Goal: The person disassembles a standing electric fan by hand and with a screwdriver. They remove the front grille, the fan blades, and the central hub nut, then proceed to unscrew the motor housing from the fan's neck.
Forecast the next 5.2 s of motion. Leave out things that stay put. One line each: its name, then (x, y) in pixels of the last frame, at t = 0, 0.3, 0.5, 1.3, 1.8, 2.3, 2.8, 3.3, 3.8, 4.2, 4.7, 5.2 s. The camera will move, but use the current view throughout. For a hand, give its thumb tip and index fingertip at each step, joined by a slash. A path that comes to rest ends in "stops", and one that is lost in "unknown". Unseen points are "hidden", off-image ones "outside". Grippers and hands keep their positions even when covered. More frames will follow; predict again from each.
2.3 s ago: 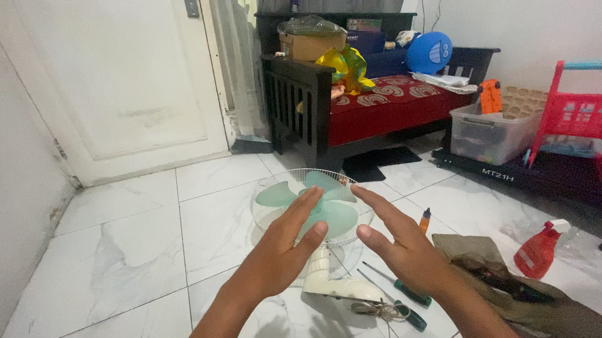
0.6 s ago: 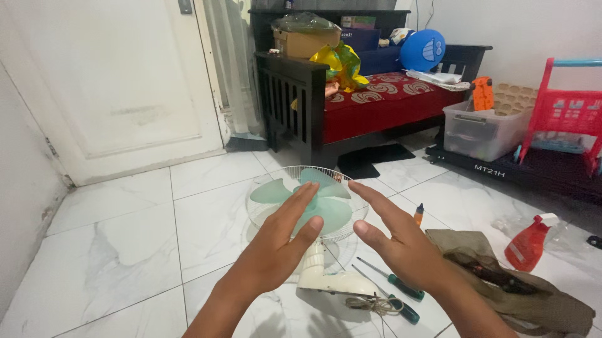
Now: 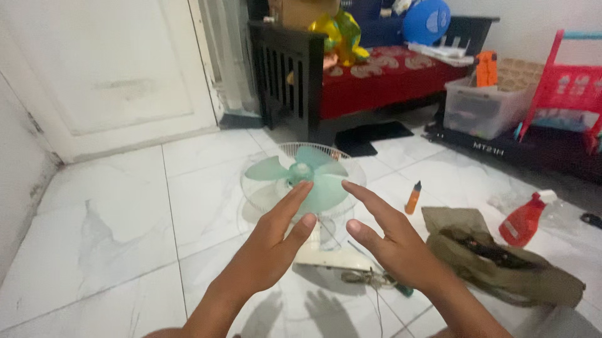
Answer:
translucent round blade cap: (300, 170) (300, 170) (300, 170) (300, 170) (300, 170) (300, 170) (300, 170) (300, 170) (300, 170) (299, 176) (297, 191) (293, 210)
left hand: (313, 213)/(309, 187) (312, 256)/(307, 222) (312, 266)/(309, 232) (333, 245)/(325, 199) (363, 270)/(341, 206) (380, 209)/(355, 172) (329, 165)/(320, 153) (306, 163)/(302, 154) (309, 185)/(298, 163) (301, 203)/(294, 177) (298, 204)/(293, 189) (290, 228)/(283, 214)
right hand: (350, 221)/(347, 186) (345, 256)/(340, 219) (344, 270)/(339, 231) (381, 251)/(371, 197) (418, 262)/(392, 193) (383, 214)/(368, 172) (349, 169)/(345, 155) (321, 162)/(322, 154) (307, 165)/(305, 161) (299, 181)/(301, 173) (296, 195)/(297, 188) (286, 215)/(291, 208)

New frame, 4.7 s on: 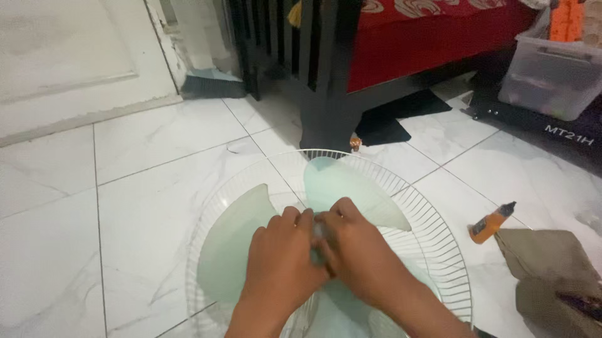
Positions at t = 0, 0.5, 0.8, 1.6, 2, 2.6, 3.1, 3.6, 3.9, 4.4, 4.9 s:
translucent round blade cap: (322, 234) (319, 281) (316, 282) (313, 282) (312, 283) (313, 287) (311, 289) (313, 281) (313, 281) (311, 296) (322, 269)
left hand: (325, 257)/(312, 224) (317, 325)/(297, 284) (322, 315)/(303, 270) (323, 326)/(302, 250) (325, 325)/(299, 248) (327, 326)/(303, 277) (324, 327)/(301, 257) (321, 321)/(301, 251) (325, 321)/(308, 252) (325, 315)/(303, 240) (331, 307)/(312, 254)
right hand: (320, 242)/(318, 223) (307, 296)/(312, 267) (305, 290)/(310, 254) (307, 294)/(321, 269) (316, 298)/(305, 269) (318, 246)/(324, 239) (313, 245)/(319, 228) (304, 305)/(300, 248) (308, 300)/(309, 249) (283, 277)/(304, 235) (317, 269)/(316, 258)

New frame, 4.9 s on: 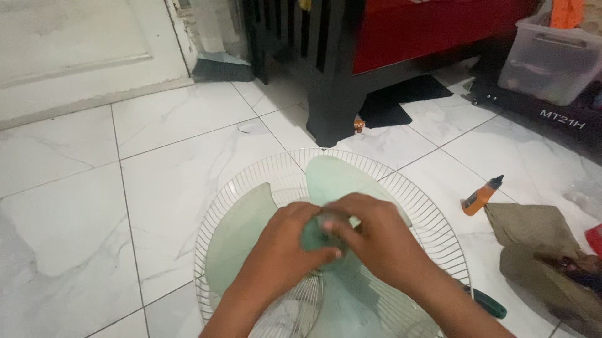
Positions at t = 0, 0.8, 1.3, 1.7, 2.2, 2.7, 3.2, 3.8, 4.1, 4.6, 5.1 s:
translucent round blade cap: (333, 223) (323, 189) (177, 221) (188, 242) (191, 246) (194, 250) stops
left hand: (339, 257)/(322, 217) (310, 192)/(309, 169) (186, 233)/(185, 212) (195, 248)/(187, 237) (201, 243)/(179, 227) (328, 217)/(313, 179) (337, 276)/(331, 213) (332, 272)/(318, 212) (330, 267)/(321, 220) (325, 257)/(317, 211) (328, 259)/(319, 211)
right hand: (328, 227)/(325, 220) (341, 179)/(322, 182) (177, 223)/(176, 215) (171, 227)/(169, 217) (180, 226)/(179, 208) (322, 216)/(318, 187) (336, 270)/(340, 222) (327, 271)/(341, 219) (323, 267)/(340, 218) (326, 266)/(331, 230) (332, 266)/(332, 231)

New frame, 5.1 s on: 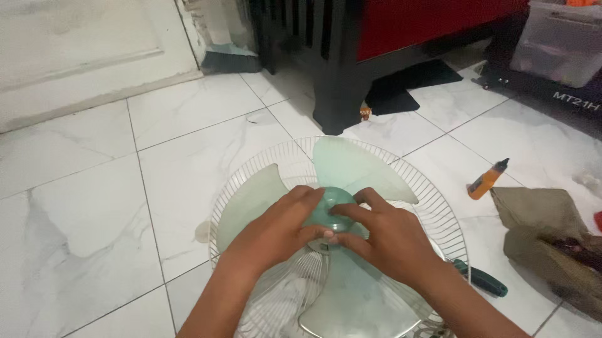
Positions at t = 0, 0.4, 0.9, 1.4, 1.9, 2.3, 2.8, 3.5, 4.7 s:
green three-blade fan propeller: (332, 210) (330, 207) (334, 207) (338, 190) (343, 191) (348, 180) (351, 173) (358, 157) (170, 200)
left hand: (329, 235)/(321, 191) (328, 230)/(320, 190) (332, 231)/(323, 190) (331, 219)/(328, 166) (336, 239)/(335, 161) (340, 228)/(332, 150) (331, 203)/(322, 156) (334, 179)/(306, 154) (192, 238)/(125, 196)
right hand: (332, 241)/(333, 209) (329, 238)/(329, 209) (332, 242)/(336, 212) (332, 225)/(339, 190) (342, 235)/(352, 184) (346, 227)/(361, 176) (342, 220)/(361, 166) (392, 177)/(364, 163) (291, 201)/(270, 193)

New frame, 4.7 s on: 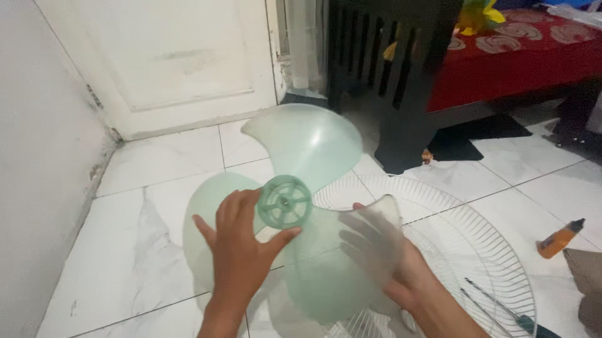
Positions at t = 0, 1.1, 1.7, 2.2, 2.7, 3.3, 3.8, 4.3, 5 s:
green three-blade fan propeller: (285, 202) (209, 243) (215, 263) (211, 275) stops
left hand: (299, 232)/(259, 193) (222, 260)/(187, 242) (222, 277)/(197, 263) (222, 248)/(195, 227) (324, 206)/(294, 175) (383, 268)/(385, 245) (388, 289)/(382, 254) (388, 289)/(384, 254) (390, 292)/(381, 245)
right hand: (376, 217)/(354, 210) (237, 271)/(233, 244) (240, 290)/(223, 264) (225, 268)/(214, 235) (338, 212)/(350, 168) (391, 274)/(400, 249) (379, 273)/(404, 259) (381, 273)/(392, 251) (389, 274)/(397, 237)

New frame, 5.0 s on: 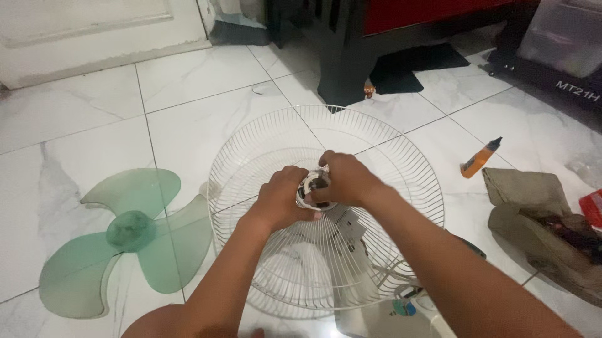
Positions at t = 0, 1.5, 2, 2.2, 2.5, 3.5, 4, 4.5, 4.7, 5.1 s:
left hand: (318, 220)/(309, 177) (316, 219)/(310, 177) (317, 216)/(310, 172) (317, 217)/(308, 172) (318, 216)/(309, 175) (319, 217)/(308, 177) (317, 216)/(309, 170) (319, 217)/(309, 171) (319, 218)/(303, 162) (320, 220)/(299, 158)
right hand: (318, 203)/(326, 167) (314, 202)/(325, 161) (310, 202)/(317, 151) (308, 212)/(301, 148) (304, 194)/(303, 146) (310, 201)/(316, 150) (309, 201)/(314, 152) (310, 191)/(323, 145) (314, 177)/(323, 144) (312, 167)/(324, 150)

